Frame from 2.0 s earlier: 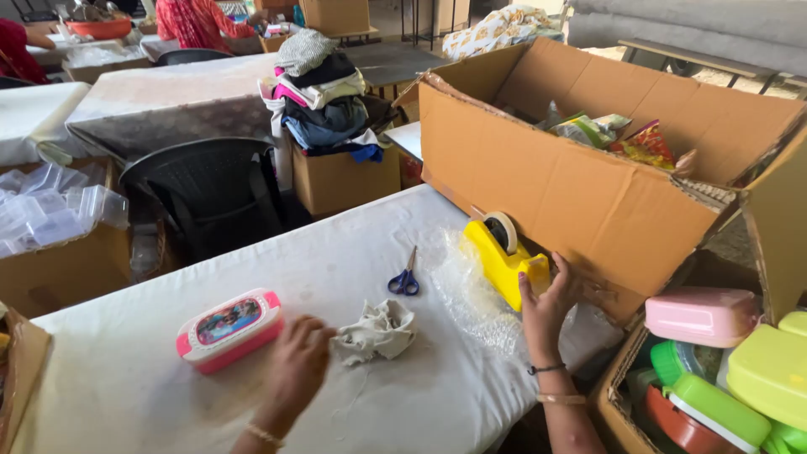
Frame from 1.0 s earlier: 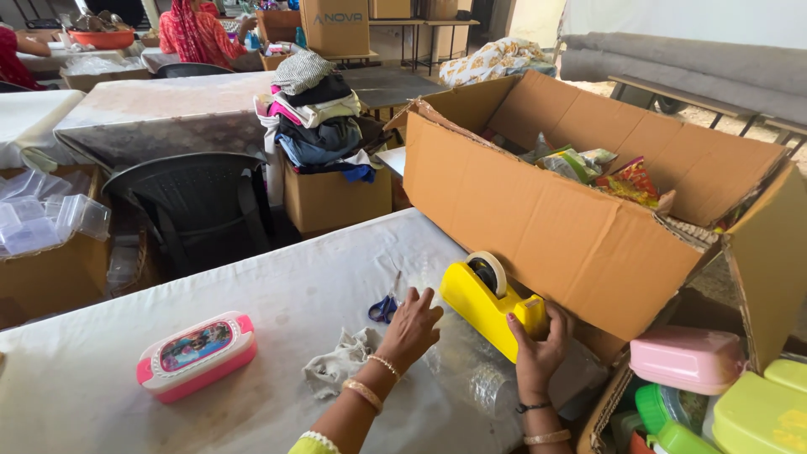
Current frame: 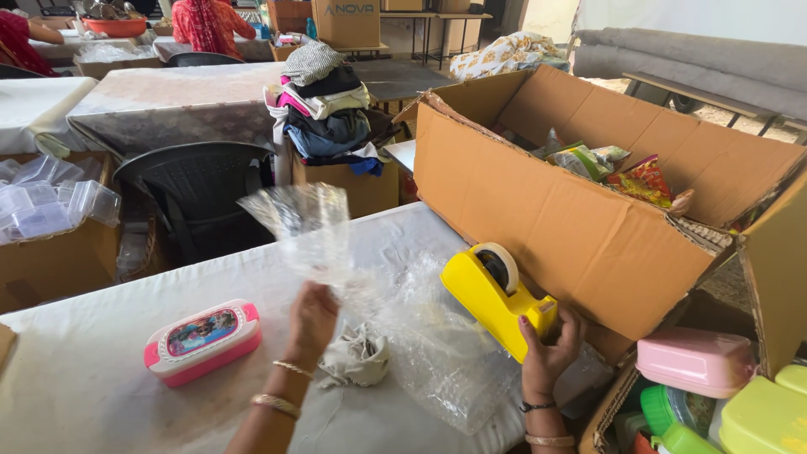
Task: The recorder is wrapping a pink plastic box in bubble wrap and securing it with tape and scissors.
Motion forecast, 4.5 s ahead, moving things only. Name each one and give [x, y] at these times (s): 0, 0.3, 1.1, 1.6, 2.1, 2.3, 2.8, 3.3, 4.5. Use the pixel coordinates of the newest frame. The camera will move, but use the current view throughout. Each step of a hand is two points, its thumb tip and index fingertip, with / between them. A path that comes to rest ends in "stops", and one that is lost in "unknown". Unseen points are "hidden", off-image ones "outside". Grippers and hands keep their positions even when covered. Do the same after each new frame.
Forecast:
yellow tape dispenser: [497, 298] [491, 307] [488, 347] [488, 347] [488, 347] [488, 347] [488, 347] [488, 347] [509, 319]
long clear bubble wrap sheet: [347, 271] [295, 331] [214, 386] [209, 407] [227, 411] [250, 390] [196, 443] [250, 415] [233, 365]
crumpled clear bubble wrap piece: [451, 359] [451, 359] [451, 359] [421, 338] [406, 337] [406, 337] [406, 337] [406, 337] [430, 336]
white cloth rag: [356, 358] [356, 358] [356, 358] [356, 358] [356, 358] [345, 351] [347, 352] [472, 275] [426, 333]
left hand: [323, 283]/[329, 273] [250, 303]/[261, 293] [158, 388]/[177, 382] outside/[30, 375] [210, 429]/[200, 381] [193, 415]/[170, 425] outside/[142, 444] [243, 431]/[226, 381] [415, 397]/[421, 345]
right hand: [523, 317]/[553, 307] [510, 319]/[541, 305] [434, 347]/[444, 316] [432, 346]/[428, 313] [334, 367]/[321, 339] [352, 343]/[330, 321] [377, 352]/[360, 319] [476, 295]/[476, 283] [515, 337]/[555, 318]

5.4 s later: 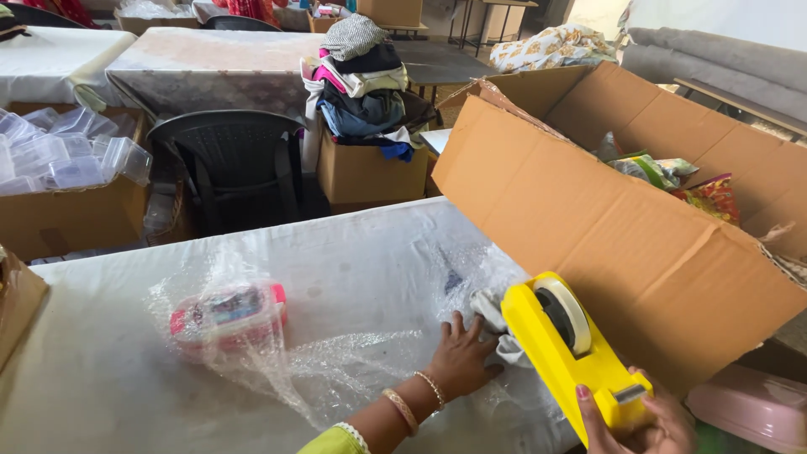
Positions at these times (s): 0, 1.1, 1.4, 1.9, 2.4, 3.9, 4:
yellow tape dispenser: [570, 353] [532, 337] stops
long clear bubble wrap sheet: [277, 347] [277, 347] [277, 347] [277, 347] [198, 389] [201, 396] [206, 397]
crumpled clear bubble wrap piece: [492, 322] [469, 332] stops
white cloth rag: [498, 328] [496, 350] stops
blue-handled scissors: [451, 275] [439, 259] [433, 282] [405, 301] [404, 302] [381, 334] [381, 334]
left hand: [499, 374]/[497, 341] [440, 277]/[451, 262] [420, 277]/[413, 276] [383, 310]/[378, 303] [300, 388]/[282, 350] [220, 376]/[197, 358] [224, 389]/[205, 353]
right hand: [588, 393]/[638, 393] [545, 359]/[584, 349] [549, 360]/[586, 350] [407, 279]/[397, 262] [403, 296]/[398, 294] [323, 299]/[321, 288] [324, 312]/[321, 292]

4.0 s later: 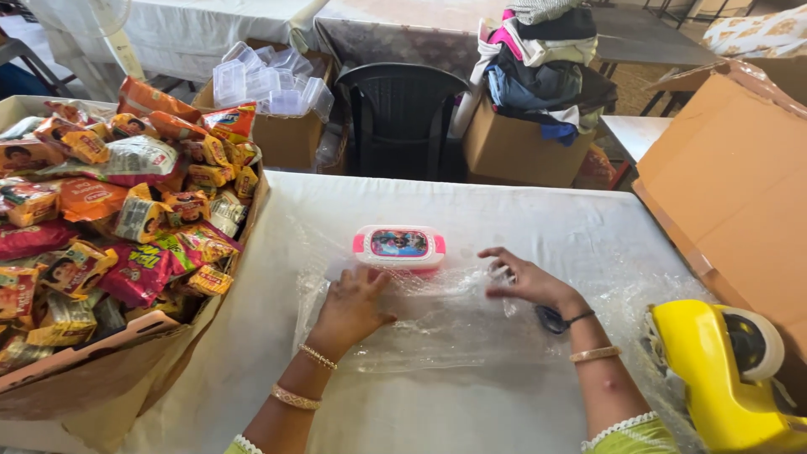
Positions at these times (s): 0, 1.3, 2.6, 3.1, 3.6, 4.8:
long clear bubble wrap sheet: [422, 315] [419, 320] [430, 312] [416, 324] [421, 326] [431, 351]
left hand: [394, 315]/[383, 279] [363, 285]/[363, 252] [309, 272]/[363, 291] [367, 289]/[368, 273] [364, 286]/[373, 266] [386, 277]/[381, 235]
right hand: [488, 275]/[486, 256] [496, 285]/[495, 270] [459, 291]/[449, 254] [446, 283]/[461, 246] [479, 269]/[478, 240] [403, 358]/[402, 308]

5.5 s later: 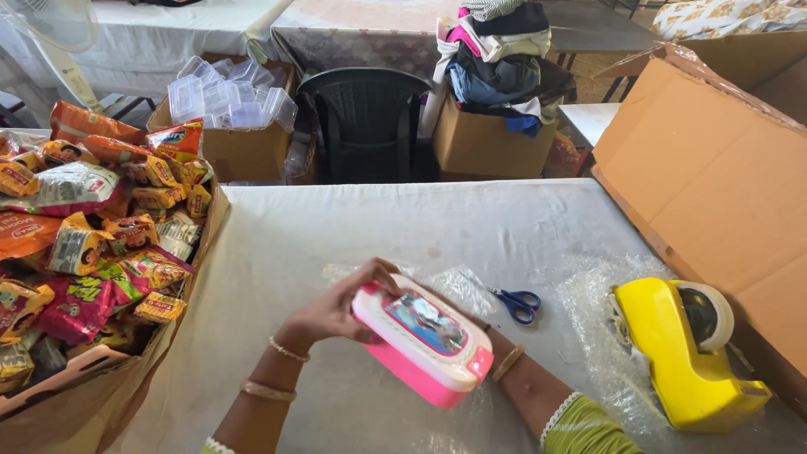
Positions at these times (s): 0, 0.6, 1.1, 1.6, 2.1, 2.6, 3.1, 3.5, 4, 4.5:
pink plastic box with white picture lid: [422, 338] [412, 282] [390, 271] [394, 293] [391, 287] stops
long clear bubble wrap sheet: [403, 410] [373, 351] [383, 352] [390, 343] [388, 338] [390, 335] [394, 335] [395, 335] [391, 338] [387, 344]
left hand: [375, 341]/[392, 291] [381, 313]/[365, 247] [369, 329]/[346, 284] [348, 301]/[343, 269] [329, 292]/[339, 269] [338, 259]/[314, 235] [344, 259]/[338, 232] [335, 268]/[339, 239] [332, 264]/[338, 245] [322, 278]/[330, 234]
right hand: [411, 283]/[384, 264] [424, 282]/[415, 256] [406, 291]/[390, 274] [423, 275]/[424, 254] [431, 318]/[416, 262] [420, 321]/[413, 257] [422, 309]/[416, 254] [436, 270]/[449, 235] [440, 264]/[434, 243] [465, 268]/[452, 271]

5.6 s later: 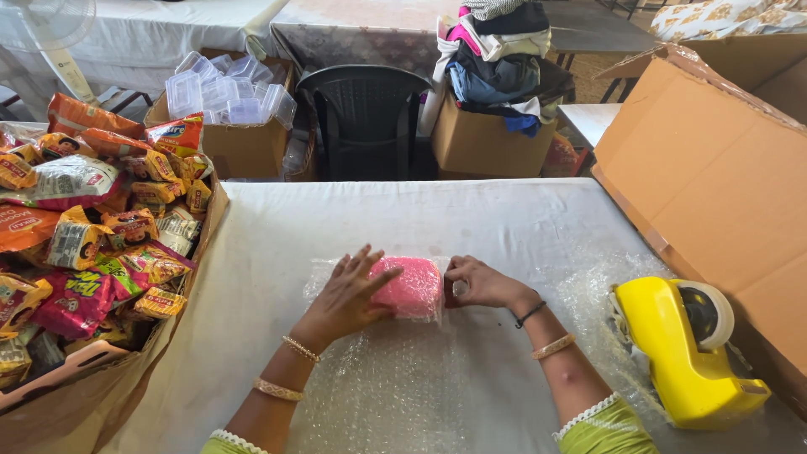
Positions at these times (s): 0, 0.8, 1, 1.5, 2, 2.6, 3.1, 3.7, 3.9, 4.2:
pink plastic box with white picture lid: [398, 288] [395, 285] [391, 286] [391, 285] [392, 280] [389, 282] [382, 274] stops
left hand: [400, 312]/[402, 261] [382, 323]/[393, 263] [375, 323]/[388, 265] [371, 316]/[394, 272] [374, 312]/[389, 282] [371, 305]/[381, 290] [373, 296]/[384, 292] [374, 295]/[379, 292] [366, 290]/[376, 279] [369, 276]/[369, 272]
right hand: [442, 307]/[449, 296] [452, 289]/[443, 255] [449, 275]/[442, 256] [463, 249]/[459, 246] [442, 269]/[442, 248] [449, 277]/[443, 250] [403, 304]/[397, 281] [405, 302]/[403, 291] [403, 300]/[404, 286] [378, 352]/[377, 339]

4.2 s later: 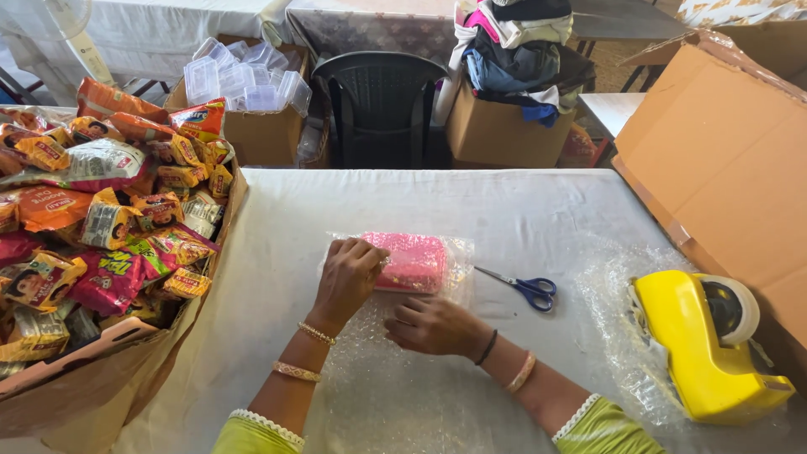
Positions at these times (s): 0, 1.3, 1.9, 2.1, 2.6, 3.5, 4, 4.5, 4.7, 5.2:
long clear bubble wrap sheet: [397, 340] [408, 337] [405, 333] [412, 326] [413, 321] [408, 317] [404, 316] [402, 320] [400, 320] [394, 313]
left hand: [386, 262]/[386, 258] [389, 257]/[390, 241] [331, 260]/[336, 236] [324, 262]/[329, 239] [334, 259]/[323, 242] [356, 293]/[328, 266] [354, 296]/[324, 270] [351, 320]/[341, 292] [341, 339]/[346, 323] [337, 229]/[318, 222]
right hand: [392, 337]/[392, 324] [428, 296]/[424, 267] [426, 291]/[428, 245] [429, 279]/[426, 254] [417, 303]/[425, 240] stops

